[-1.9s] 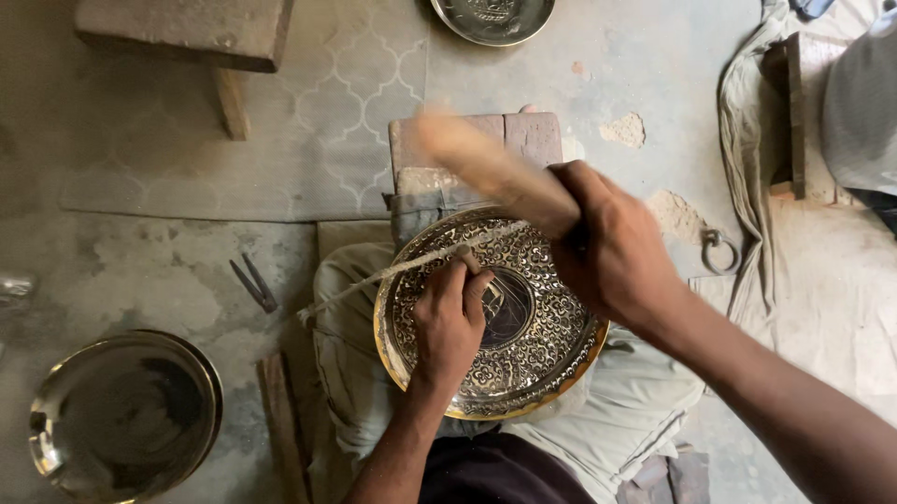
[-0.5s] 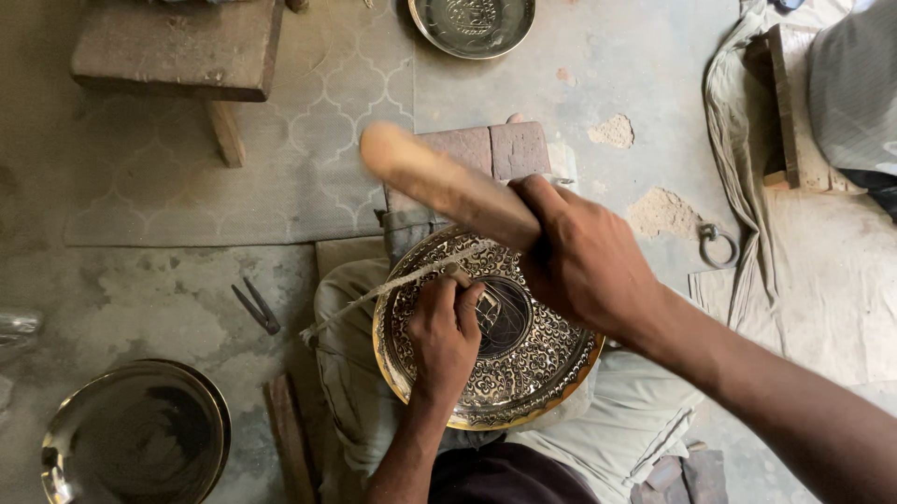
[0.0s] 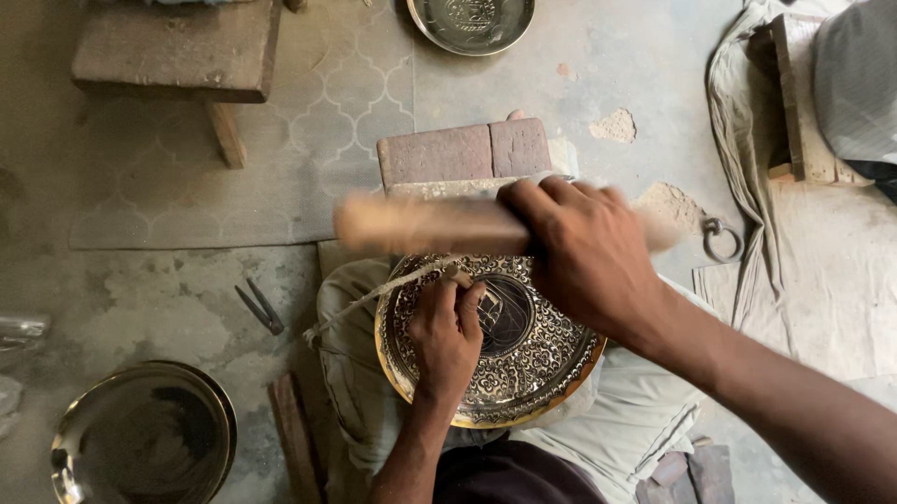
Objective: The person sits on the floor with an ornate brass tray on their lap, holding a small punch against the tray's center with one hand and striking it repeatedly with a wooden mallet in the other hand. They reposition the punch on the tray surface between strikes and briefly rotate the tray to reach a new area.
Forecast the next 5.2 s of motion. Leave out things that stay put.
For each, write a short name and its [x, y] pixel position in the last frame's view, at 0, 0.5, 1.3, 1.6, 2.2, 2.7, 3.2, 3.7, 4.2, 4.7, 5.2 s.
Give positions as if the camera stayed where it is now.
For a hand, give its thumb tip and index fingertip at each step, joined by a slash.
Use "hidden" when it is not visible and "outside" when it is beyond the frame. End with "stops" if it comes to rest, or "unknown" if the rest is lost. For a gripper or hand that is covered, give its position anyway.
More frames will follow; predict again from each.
wooden mallet: [498, 227] [576, 230] [471, 218] [473, 216] [470, 224] [471, 225] [560, 228] [453, 226] [502, 239] [564, 225] [654, 242]
small engraving punch: [462, 280] [463, 281] [459, 281] [456, 282] [455, 285] [456, 286] [461, 292] [454, 290] [452, 291] [454, 292] [365, 338]
left hand: [479, 286]/[467, 284] [480, 285]/[467, 289] [479, 286]/[467, 284] [476, 287]/[464, 291] [475, 287]/[462, 288] [474, 288]/[461, 289] [477, 289]/[465, 292] [473, 290]/[461, 295] [472, 292]/[461, 295] [471, 293]/[460, 296] [396, 341]/[384, 341]
right hand: [538, 243]/[518, 207] [546, 239]/[532, 211] [528, 253]/[513, 205] [538, 249]/[512, 207] [522, 249]/[508, 206] [520, 258]/[499, 206] [529, 240]/[507, 209] [513, 253]/[495, 216] [509, 249]/[491, 210] [516, 241]/[500, 207] [666, 299]/[683, 268]

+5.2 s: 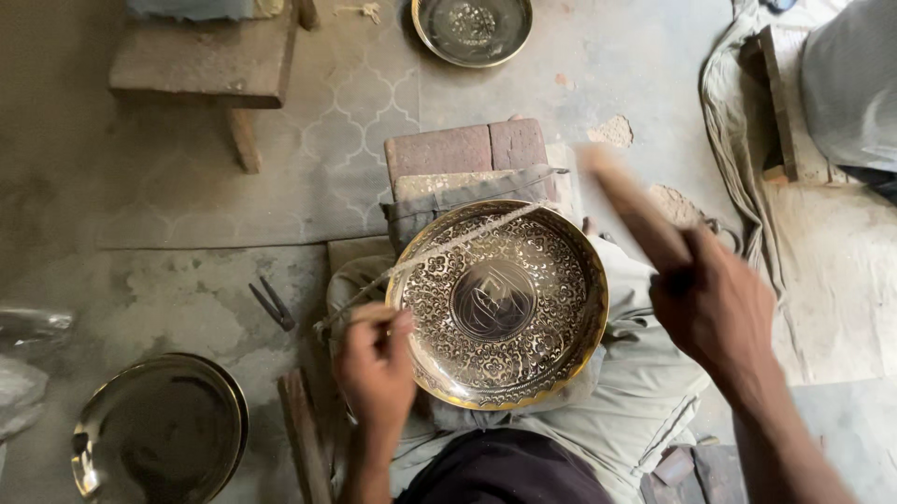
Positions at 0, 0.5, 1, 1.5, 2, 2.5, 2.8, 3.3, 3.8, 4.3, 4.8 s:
wooden mallet: [648, 224] [694, 402] [696, 411] [704, 399] [697, 378] [732, 216] [603, 222] [572, 227] [578, 222] [599, 230] [589, 230]
small engraving punch: [376, 315] [334, 420] [340, 446] [400, 366] [370, 312] [465, 300] [463, 300] [472, 296] [480, 293] [489, 289] hidden
left hand: [404, 317]/[393, 319] [357, 418]/[336, 408] [369, 446]/[344, 431] [423, 374]/[403, 363] [405, 319]/[385, 307] [483, 295]/[470, 293] [483, 296]/[471, 296] [485, 298]/[475, 295] [495, 290]/[487, 291] [502, 288]/[491, 284] [492, 297]/[481, 301]
right hand: [660, 277]/[675, 247] [656, 392]/[666, 391] [660, 407]/[672, 397] [666, 400]/[671, 391] [658, 381]/[663, 381] [701, 290]/[724, 246] [644, 222]/[610, 177] [556, 238]/[513, 206] [575, 215]/[541, 185] [619, 222]/[584, 201] [585, 220]/[556, 194]

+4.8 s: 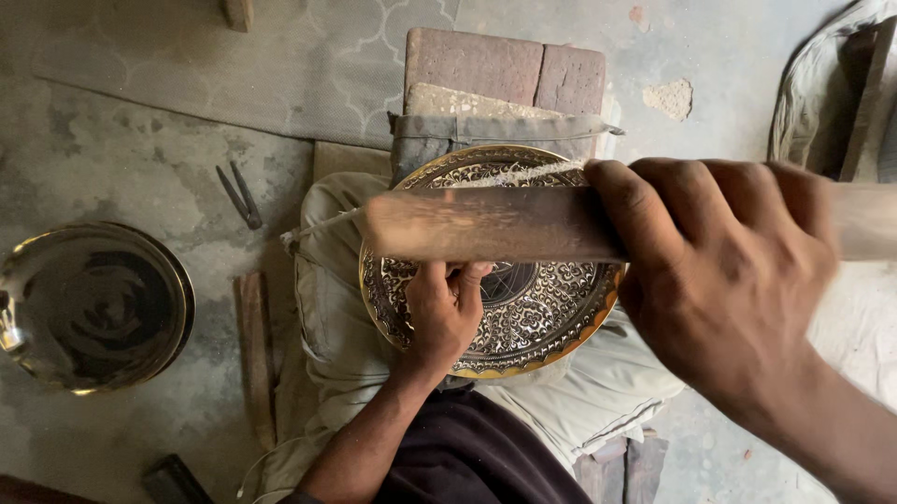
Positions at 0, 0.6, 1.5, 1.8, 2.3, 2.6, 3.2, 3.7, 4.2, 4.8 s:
wooden mallet: [638, 224] [674, 214] [671, 235] [646, 228] [630, 228] [678, 228] [669, 232] [656, 234] [659, 232] [665, 241]
left hand: [483, 259]/[470, 259] [491, 258]/[479, 248] [498, 257]/[487, 256] [483, 260]/[472, 255] [491, 260]/[481, 258] [499, 256]/[485, 250] [491, 260]/[480, 250] [489, 264]/[475, 261] [498, 262]/[489, 251] [488, 262]/[481, 259]
right hand: [636, 207]/[611, 164] [621, 211]/[611, 171] [665, 236]/[630, 185] [616, 217]/[598, 171] [598, 212]/[586, 166] [644, 223]/[626, 186] [636, 227]/[628, 185] [607, 218]/[595, 179] [650, 226]/[628, 184] [628, 227]/[608, 181]

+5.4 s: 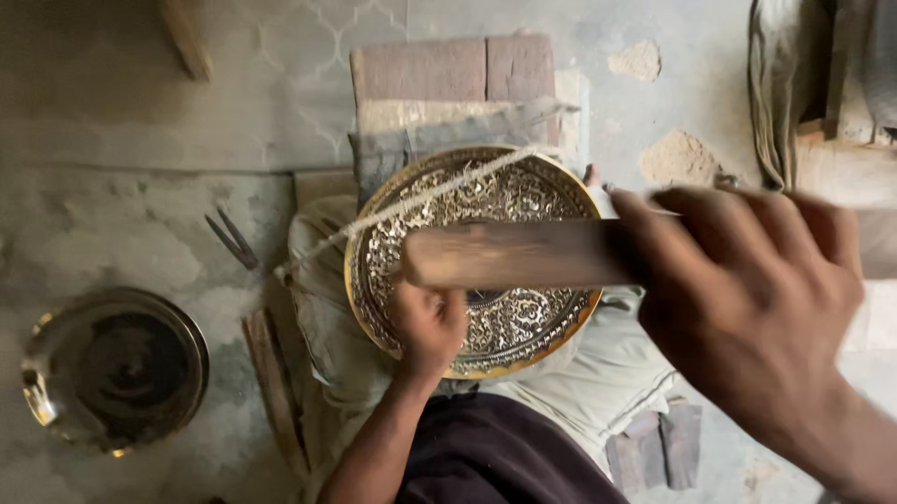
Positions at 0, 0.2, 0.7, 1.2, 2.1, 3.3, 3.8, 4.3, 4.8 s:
wooden mallet: [645, 252] [702, 232] [527, 451] [527, 451] [527, 451] [660, 335] [606, 316] [614, 318] [667, 324]
small engraving punch: [418, 283] [316, 305] [320, 261] [305, 253] [295, 245] [534, 272] [533, 270] [523, 265] [531, 269]
ornate engraved brass tray: [475, 262] [475, 262] [469, 267] [466, 278] [486, 260] stops
left hand: [457, 260]/[436, 242] [348, 297]/[320, 296] [345, 273]/[334, 250] [326, 267]/[320, 254] [314, 256]/[302, 221] [501, 275]/[543, 265] [504, 266]/[529, 263] [500, 280]/[518, 257] [500, 277]/[537, 259]
right hand: [670, 245]/[642, 200] [696, 298]/[737, 255] [560, 344]/[570, 329] [637, 256]/[647, 234] [568, 332]/[568, 315] [607, 382]/[645, 368] [609, 367]/[637, 334] [630, 359]/[648, 322] [624, 367]/[680, 344]

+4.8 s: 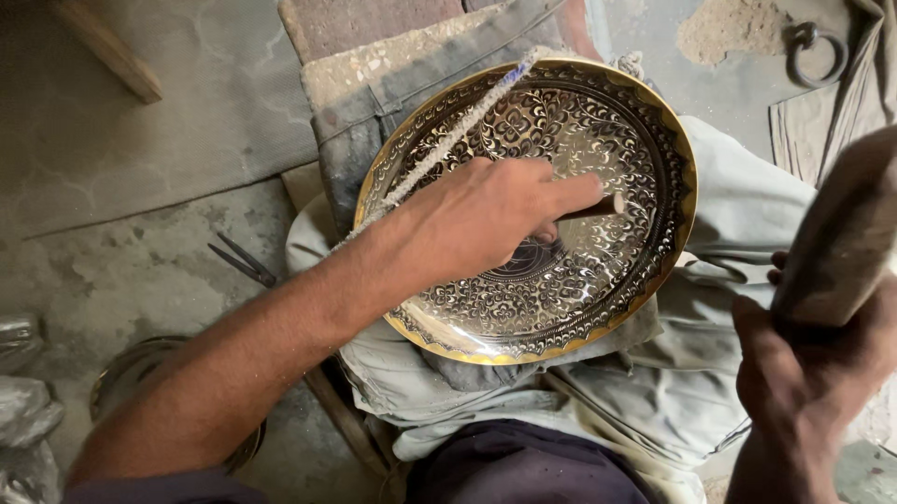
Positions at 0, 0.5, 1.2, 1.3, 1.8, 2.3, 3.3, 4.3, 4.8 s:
wooden mallet: [841, 245] [711, 252] [779, 298] [803, 262] [698, 257] [746, 293] [686, 275] [857, 382] [864, 319]
small engraving punch: [589, 209] [587, 212] [590, 211] [590, 213] [594, 220] [592, 223] [588, 227] [337, 259] [295, 334]
left hand: [548, 229]/[594, 194] [537, 220]/[588, 198] [548, 228]/[594, 195] [545, 223]/[590, 195] [544, 220]/[588, 205] [545, 226]/[587, 203] [548, 227]/[591, 207] [367, 281]/[339, 255] [347, 336]/[321, 313]
right hand: [743, 305]/[823, 259] [704, 291]/[746, 274] [727, 310]/[823, 258] [708, 303]/[806, 246] [707, 298]/[728, 289] [692, 315]/[763, 276] [699, 332]/[728, 286] [774, 354]/[770, 321] [786, 286]/[807, 273]

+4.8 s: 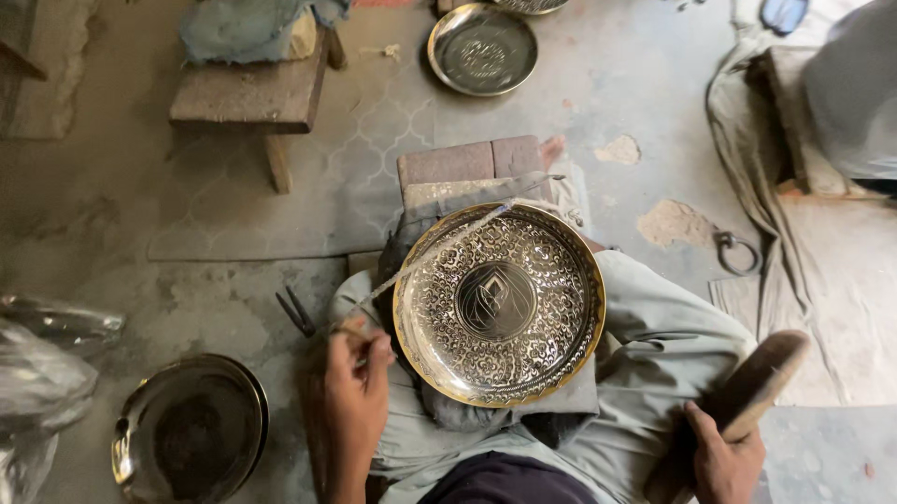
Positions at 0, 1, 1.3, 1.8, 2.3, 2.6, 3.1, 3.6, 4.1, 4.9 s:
wooden mallet: [729, 413] [624, 196] [654, 207] [628, 212] [607, 225] [639, 212] [601, 237] [598, 220] [605, 241] [608, 249]
small engraving punch: [353, 333] [513, 255] [513, 263] [511, 264] [508, 263] [507, 262] [507, 270] [506, 263] hidden hidden
left hand: [384, 342]/[371, 326] [521, 267]/[515, 247] [522, 268]/[513, 258] [521, 270]/[512, 259] [520, 271]/[510, 262] [520, 272]/[507, 264] [518, 272]/[507, 265] [515, 271]/[506, 258] [514, 270]/[506, 258] [510, 265]/[503, 256]
right hand: [689, 394]/[709, 391] [659, 238]/[661, 186] [648, 213]/[632, 181] [644, 213]/[626, 178] [652, 213]/[619, 195] [664, 238]/[627, 203] [649, 238]/[617, 205] [630, 232]/[617, 198] [656, 245]/[630, 210] [659, 251]/[631, 217]

